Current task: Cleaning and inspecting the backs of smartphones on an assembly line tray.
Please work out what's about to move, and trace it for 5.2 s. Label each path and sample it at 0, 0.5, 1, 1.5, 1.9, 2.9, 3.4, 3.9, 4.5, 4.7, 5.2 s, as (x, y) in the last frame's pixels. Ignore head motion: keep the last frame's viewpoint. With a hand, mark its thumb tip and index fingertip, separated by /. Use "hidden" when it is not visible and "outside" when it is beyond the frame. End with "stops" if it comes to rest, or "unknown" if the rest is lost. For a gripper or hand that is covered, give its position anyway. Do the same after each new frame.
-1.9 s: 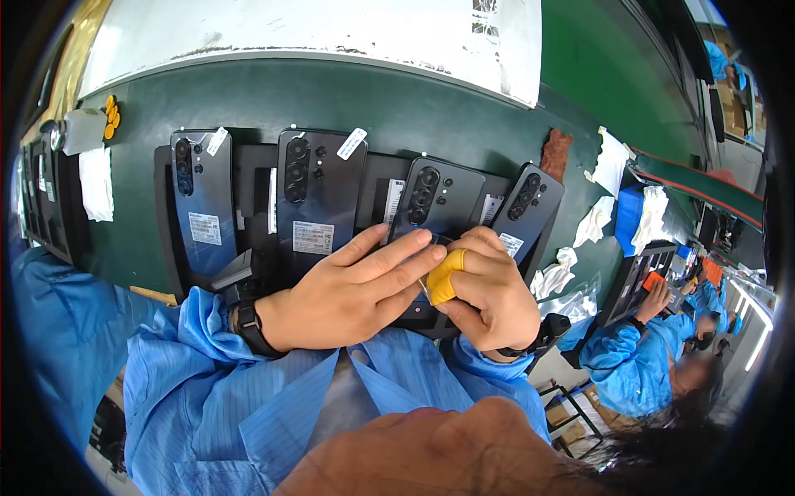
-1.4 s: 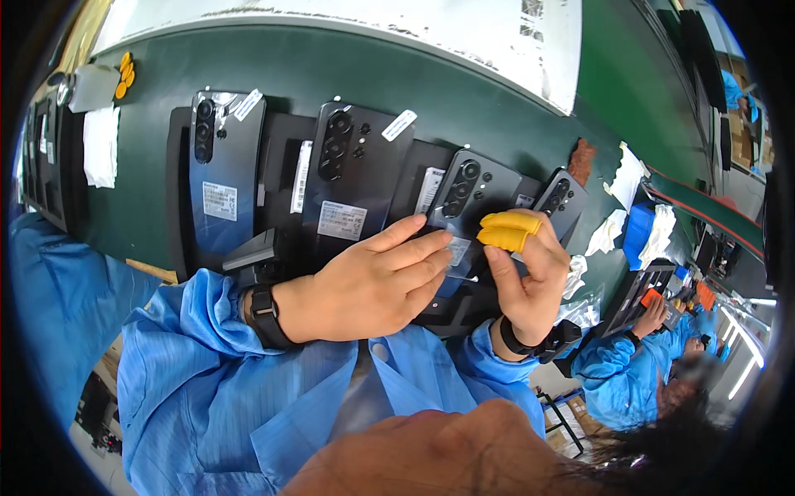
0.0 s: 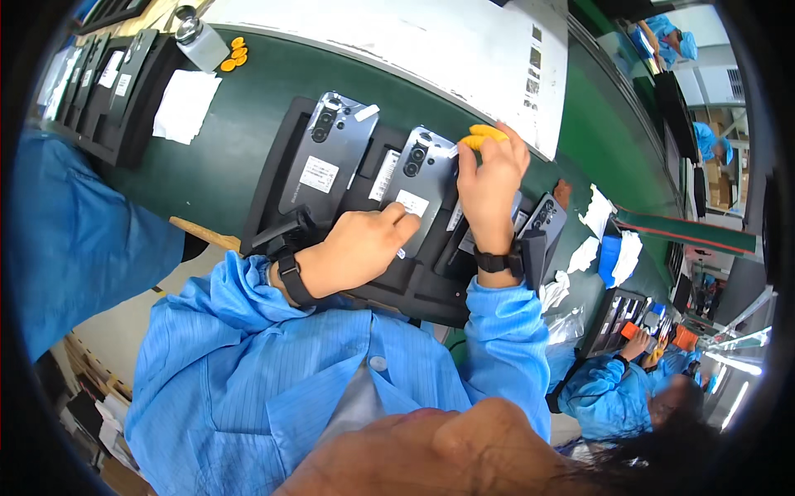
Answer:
blue-gray smartphone: (467, 242) (467, 242) (467, 242) (467, 242) (467, 242) (467, 242) (467, 242) (467, 242) (467, 242) (476, 221) (473, 226)
clear protective films: (402, 242) (406, 213) (380, 267) (300, 204) (304, 210) (313, 223) (153, 295) (363, 293) (574, 334) (564, 316) (566, 319)
left hand: (393, 239)/(406, 222) (388, 240)/(418, 209) (392, 281)/(378, 259) (294, 199)/(303, 178) (306, 223)/(337, 190) (299, 220)/(311, 200) (116, 248)/(130, 251) (369, 248)/(394, 228) (448, 244)/(453, 199) (465, 227)/(461, 177) (470, 218)/(472, 213)
right hand: (458, 148)/(468, 145) (418, 265)/(422, 255) (437, 237)/(422, 205) (433, 235)/(422, 205) (395, 129)/(404, 114) (374, 211)/(355, 173) (362, 202)/(348, 170) (347, 304)/(363, 266) (579, 339)/(587, 338) (552, 317)/(559, 315) (558, 322)/(578, 323)

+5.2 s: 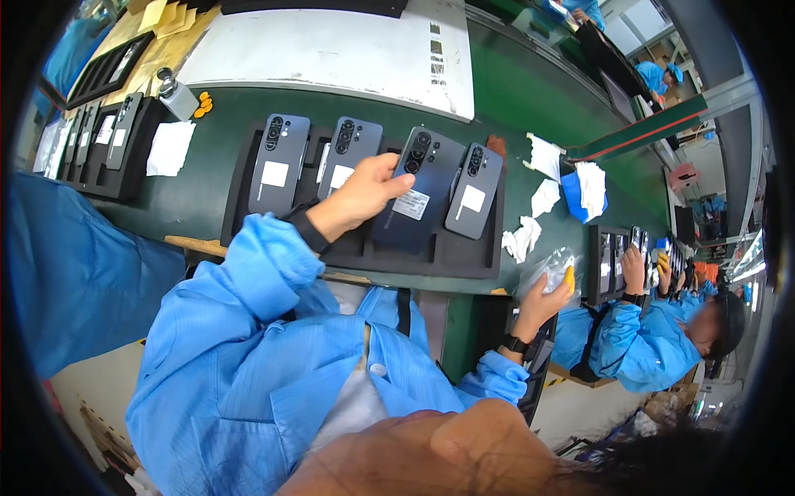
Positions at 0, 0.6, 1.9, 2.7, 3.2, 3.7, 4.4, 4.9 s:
blue-gray smartphone: (417, 190) (358, 237) (364, 253) (468, 267) (449, 264) (455, 263) hidden hidden
brown wiping cloth: (496, 145) (496, 145) (496, 145) (496, 145) (496, 145) (521, 165) (280, 56) (182, 69)
left hand: (409, 180)/(412, 179) (351, 223)/(364, 216) (358, 244)/(373, 231) (454, 278)/(479, 256) (454, 295)/(480, 284) (477, 301)/(487, 286) (489, 283)/(490, 270) (482, 264)/(483, 252)
right hand: (548, 274)/(569, 268) (495, 248)/(493, 233) (430, 262)/(433, 239) (486, 279)/(491, 271) (533, 234)/(540, 220) (522, 179)/(523, 174) (283, 46)/(281, 48) (190, 76)/(183, 74)

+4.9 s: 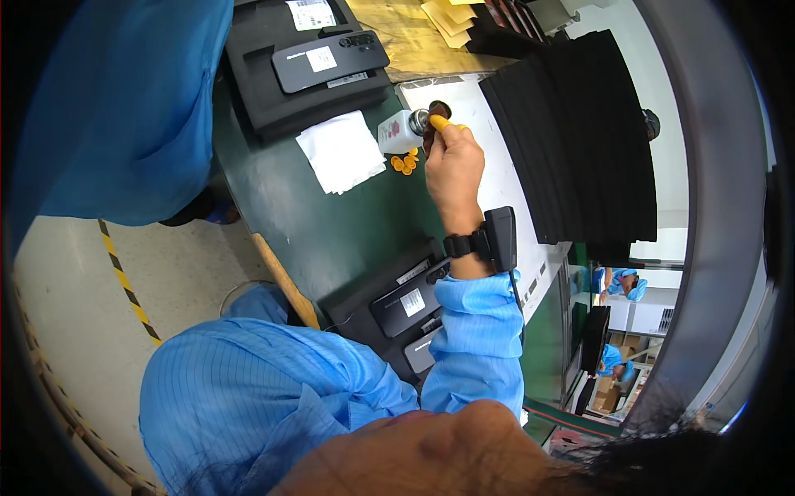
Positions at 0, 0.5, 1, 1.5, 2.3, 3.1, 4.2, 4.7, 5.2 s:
brown wiping cloth: (437, 114) (433, 114) (513, 229) (466, 456) (442, 455) (441, 446) (449, 447) (445, 447) (451, 446)
left hand: (434, 430)/(437, 422) (434, 429)/(437, 421) (422, 432)/(424, 425) (414, 428)/(430, 430) (405, 427)/(426, 434) stops
right hand: (436, 134)/(433, 121) (428, 135)/(427, 126) (507, 237)/(505, 224) (451, 459)/(457, 454) (419, 453)/(427, 449) (415, 447)/(427, 443) (426, 450)/(433, 445) (421, 447)/(426, 446) (431, 445)/(431, 443)

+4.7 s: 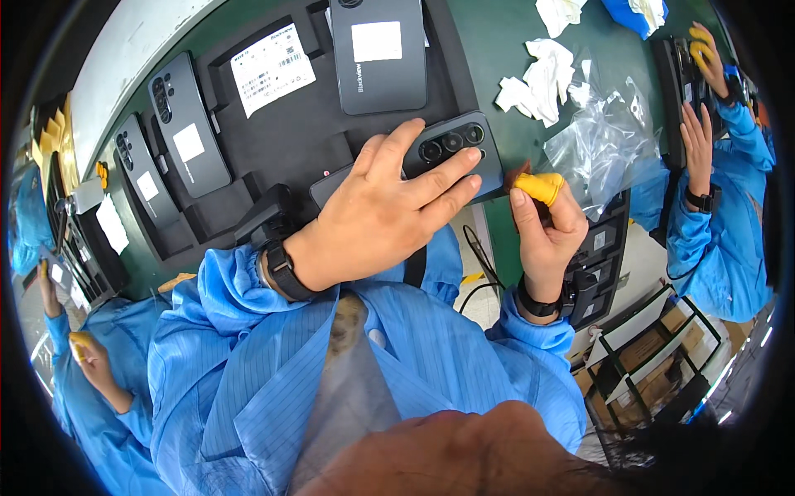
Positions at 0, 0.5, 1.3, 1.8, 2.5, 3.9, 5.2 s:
brown wiping cloth: (518, 176) (530, 162) (506, 174) (511, 172) (510, 171) (502, 152) (511, 173)
right hand: (512, 193)/(518, 182) (526, 171)/(525, 167) (509, 178)/(508, 168) (511, 174)/(510, 169) (508, 171)/(510, 174) (503, 157)/(503, 155) (508, 171)/(508, 168)

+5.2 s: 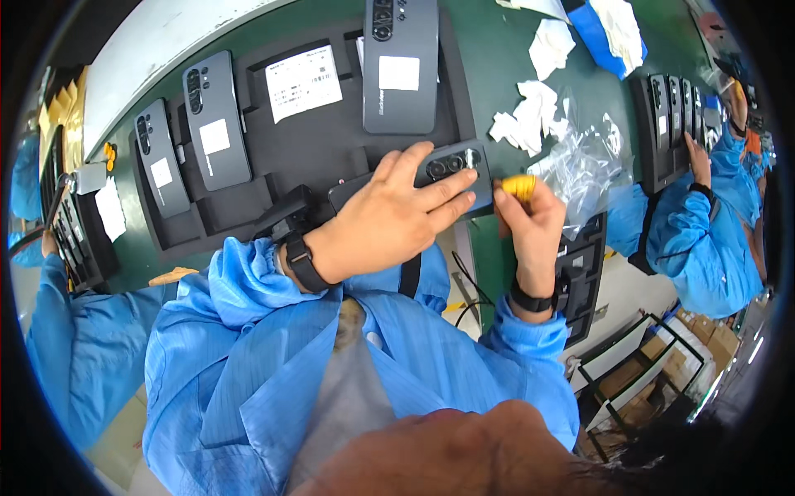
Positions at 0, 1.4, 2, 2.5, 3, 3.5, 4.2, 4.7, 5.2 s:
blue-gray smartphone: (419, 186) (420, 178) (421, 178) (419, 177) (423, 179) (421, 178) (432, 183) (301, 58) (285, 96)
brown wiping cloth: (499, 191) (504, 175) (492, 190) (491, 185) (494, 186) (520, 156) (510, 153) (522, 149) (522, 141)
left hand: (425, 223)/(469, 198) (418, 217)/(461, 192) (418, 216)/(462, 193) (420, 216)/(463, 191) (420, 216)/(466, 192) (421, 219)/(465, 193) (431, 221)/(468, 197) (327, 78)/(309, 29) (249, 102)/(216, 68)
right hand: (497, 189)/(497, 186) (510, 167)/(509, 163) (495, 184)/(493, 183) (497, 182)/(492, 181) (497, 182)/(494, 182) (522, 154)/(520, 152) (515, 146)/(515, 144) (518, 139)/(519, 139) (523, 136)/(527, 137)

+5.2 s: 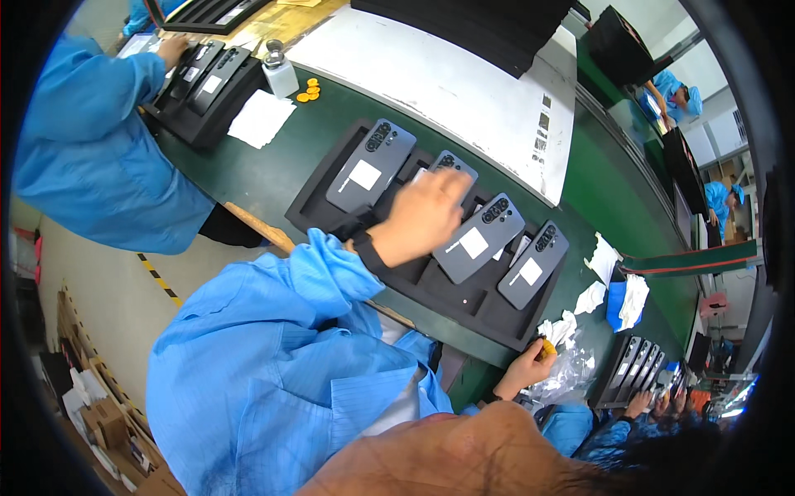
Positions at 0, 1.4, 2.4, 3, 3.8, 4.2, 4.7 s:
blue-gray smartphone: (445, 177) (441, 266) (453, 322) (450, 321) (452, 322) (469, 327) (488, 332)
brown wiping cloth: (539, 346) (538, 351) (515, 354) (526, 341) (502, 340) (500, 337) (522, 361)
left hand: (459, 213)/(469, 177) (439, 264)/(454, 223) (452, 317)/(473, 294) (450, 318)/(468, 294) (447, 320)/(466, 296) unknown
right hand: (542, 344)/(543, 345) (540, 343)/(541, 344) (515, 355)/(519, 351) (525, 340)/(530, 338) (505, 340)/(508, 338) (502, 338)/(504, 337) (525, 362)/(526, 359)

